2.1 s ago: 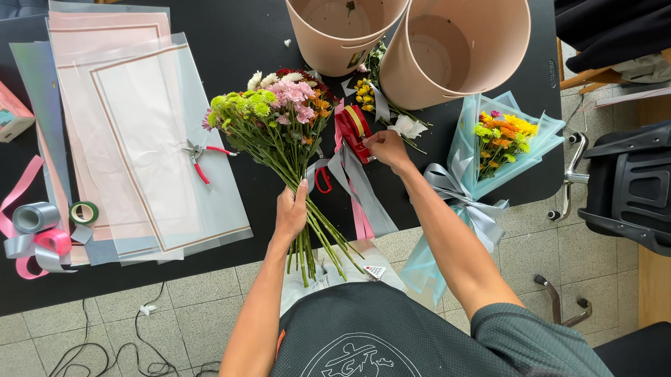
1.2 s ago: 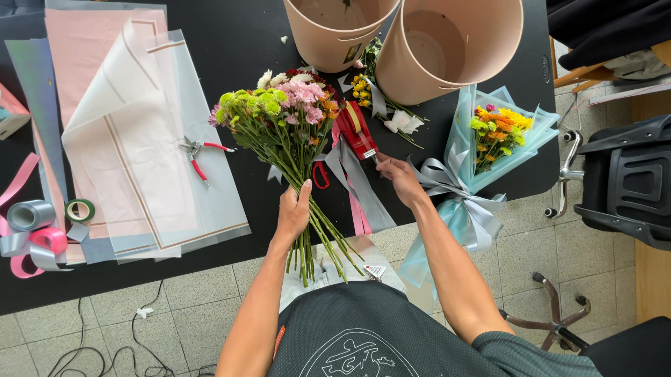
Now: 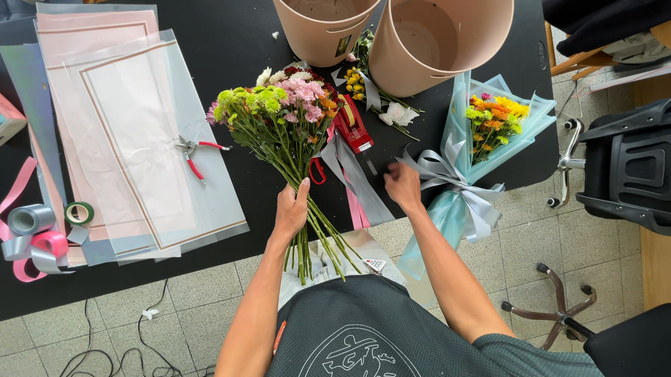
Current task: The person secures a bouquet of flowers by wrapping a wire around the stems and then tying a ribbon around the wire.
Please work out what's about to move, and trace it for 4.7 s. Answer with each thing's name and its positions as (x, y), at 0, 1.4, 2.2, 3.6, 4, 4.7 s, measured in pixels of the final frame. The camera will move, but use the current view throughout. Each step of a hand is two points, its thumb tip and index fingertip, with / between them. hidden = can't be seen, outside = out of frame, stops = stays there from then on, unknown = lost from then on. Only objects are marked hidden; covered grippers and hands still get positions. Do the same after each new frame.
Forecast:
unwrapped bouquet of mixed flowers: (283, 143) (286, 141) (286, 140) (297, 137) (296, 136) (292, 132)
strip of clear tape: (371, 167) (371, 153) hidden hidden hidden hidden
left hand: (303, 187)/(306, 178) (301, 186)/(303, 174) (302, 186)/(304, 174) (308, 176)/(314, 166) (314, 177)/(321, 169) (309, 171)/(310, 153)
right hand: (386, 179)/(391, 172) (376, 158)/(378, 159) (373, 157)/(376, 170) (300, 181)/(314, 183) (294, 183)/(304, 185) (298, 175)/(315, 178)

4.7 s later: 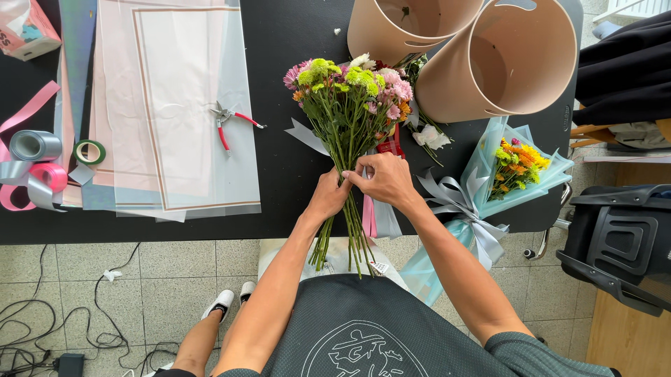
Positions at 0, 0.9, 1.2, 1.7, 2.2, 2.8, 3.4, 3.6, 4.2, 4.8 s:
unwrapped bouquet of mixed flowers: (347, 132) (347, 128) (347, 125) (349, 123) (352, 123) (354, 125) (358, 125) (360, 124) (366, 124) (350, 131)
left hand: (350, 173)/(352, 156) (353, 169)/(354, 152) (351, 170)/(356, 163) (356, 171)/(359, 159) (360, 172)/(361, 169) (360, 171)/(364, 167) (363, 173)/(368, 168) (366, 174)/(370, 171) (371, 179)/(378, 166) (362, 176)/(363, 166)
right hand: (346, 175)/(360, 182) (349, 170)/(366, 177) (351, 167)/(368, 174) (366, 165)/(368, 172) (357, 169)/(367, 176) (358, 173)/(368, 178) (360, 168)/(378, 175) (361, 170)/(378, 177) (367, 174)/(377, 159) (348, 182)/(357, 174)

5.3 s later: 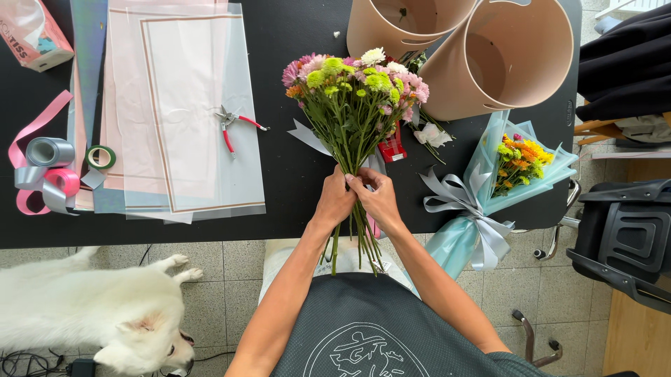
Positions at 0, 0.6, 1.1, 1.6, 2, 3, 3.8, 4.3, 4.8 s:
unwrapped bouquet of mixed flowers: (351, 128) (350, 127) (354, 123) (349, 117) (349, 119) (339, 126) (328, 118) (323, 120) (323, 118)
left hand: (358, 172)/(357, 171) (362, 172)/(357, 173) (363, 174)/(354, 163) (367, 181)/(342, 177) (328, 155)/(328, 164) (331, 164)/(331, 167) (340, 164)/(341, 173) (352, 168)/(347, 173) (359, 179)/(350, 172)
right hand: (346, 175)/(350, 174) (341, 175)/(344, 170) (336, 164)/(348, 174) (345, 163)/(342, 156) (353, 164)/(347, 154) (351, 170)/(346, 162) (356, 168)/(352, 147) (358, 179)/(353, 145) (351, 179)/(352, 149)

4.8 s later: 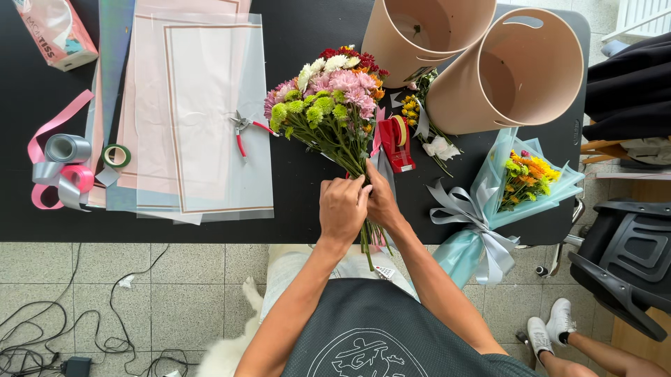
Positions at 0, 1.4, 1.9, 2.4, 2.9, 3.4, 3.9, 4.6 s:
unwrapped bouquet of mixed flowers: (334, 126) (301, 153) (302, 153) (306, 151) (307, 152) (306, 151) (306, 149) (316, 146)
left hand: (367, 187)/(359, 180) (350, 185)/(337, 155) (350, 180)/(334, 157) (354, 176)/(337, 156) (354, 172)/(338, 154) (360, 168)/(342, 152) (361, 167)/(343, 151) (365, 172)/(346, 154)
right hand: (359, 186)/(362, 157) (341, 199)/(340, 177) (343, 195)/(349, 174) (346, 195)/(356, 177) (346, 196)/(356, 176) (351, 189)/(343, 189) (355, 188)/(351, 190) (369, 171)/(368, 173)

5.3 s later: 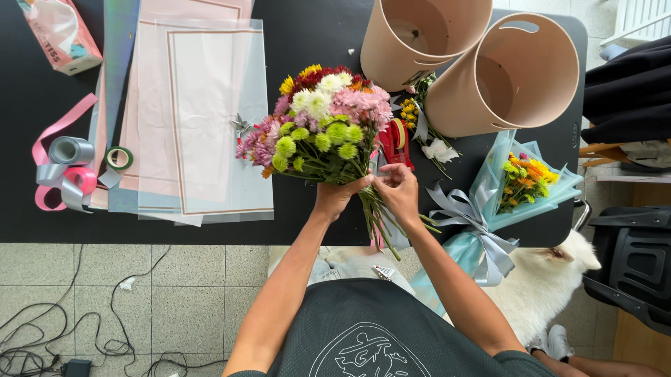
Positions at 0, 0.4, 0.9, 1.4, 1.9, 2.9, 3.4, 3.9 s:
unwrapped bouquet of mixed flowers: (325, 141) (326, 140) (327, 137) (310, 141) stops
strip of clear tape: hidden hidden hidden hidden hidden (408, 174) (417, 199) (407, 205)
left hand: (375, 177)/(357, 156) (371, 175)/(359, 157) (361, 180)/(355, 165) (330, 174)/(319, 157) (312, 174)/(306, 172) (405, 194)/(407, 181) (405, 182)/(407, 168) (408, 167)/(405, 170)
right hand: (367, 183)/(378, 170) (365, 182)/(360, 176) (348, 196)/(340, 190) (308, 187)/(306, 186) (299, 182)/(293, 185) (415, 165)/(412, 168) (427, 228)/(423, 227) (412, 238)/(410, 237)

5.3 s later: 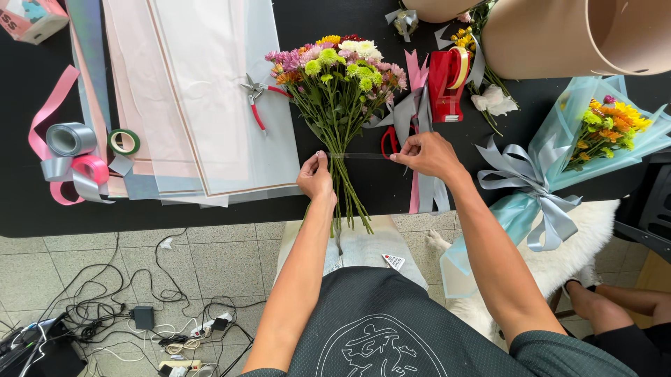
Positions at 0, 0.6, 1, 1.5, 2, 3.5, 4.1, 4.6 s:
unwrapped bouquet of mixed flowers: (337, 110) (337, 108) (342, 109) (345, 108) (347, 106) (347, 112) (346, 118) (346, 121)
strip of clear tape: (359, 156) (362, 155) (360, 154) (349, 153) (352, 153) (353, 159) (347, 163) (348, 172)
left hand: (320, 152)/(318, 154) (333, 147)/(330, 148) (329, 146)/(339, 153) (341, 151)/(345, 158) (349, 151)/(357, 160) (338, 155)/(340, 158) (342, 169)/(345, 167) (352, 176)/(350, 173)
right hand: (395, 160)/(403, 162) (393, 154)/(403, 157) (388, 152)/(400, 155) (358, 154)/(369, 156) (360, 159)/(382, 133) (352, 170)/(363, 156) (353, 175)/(351, 161) (359, 175)/(358, 168)

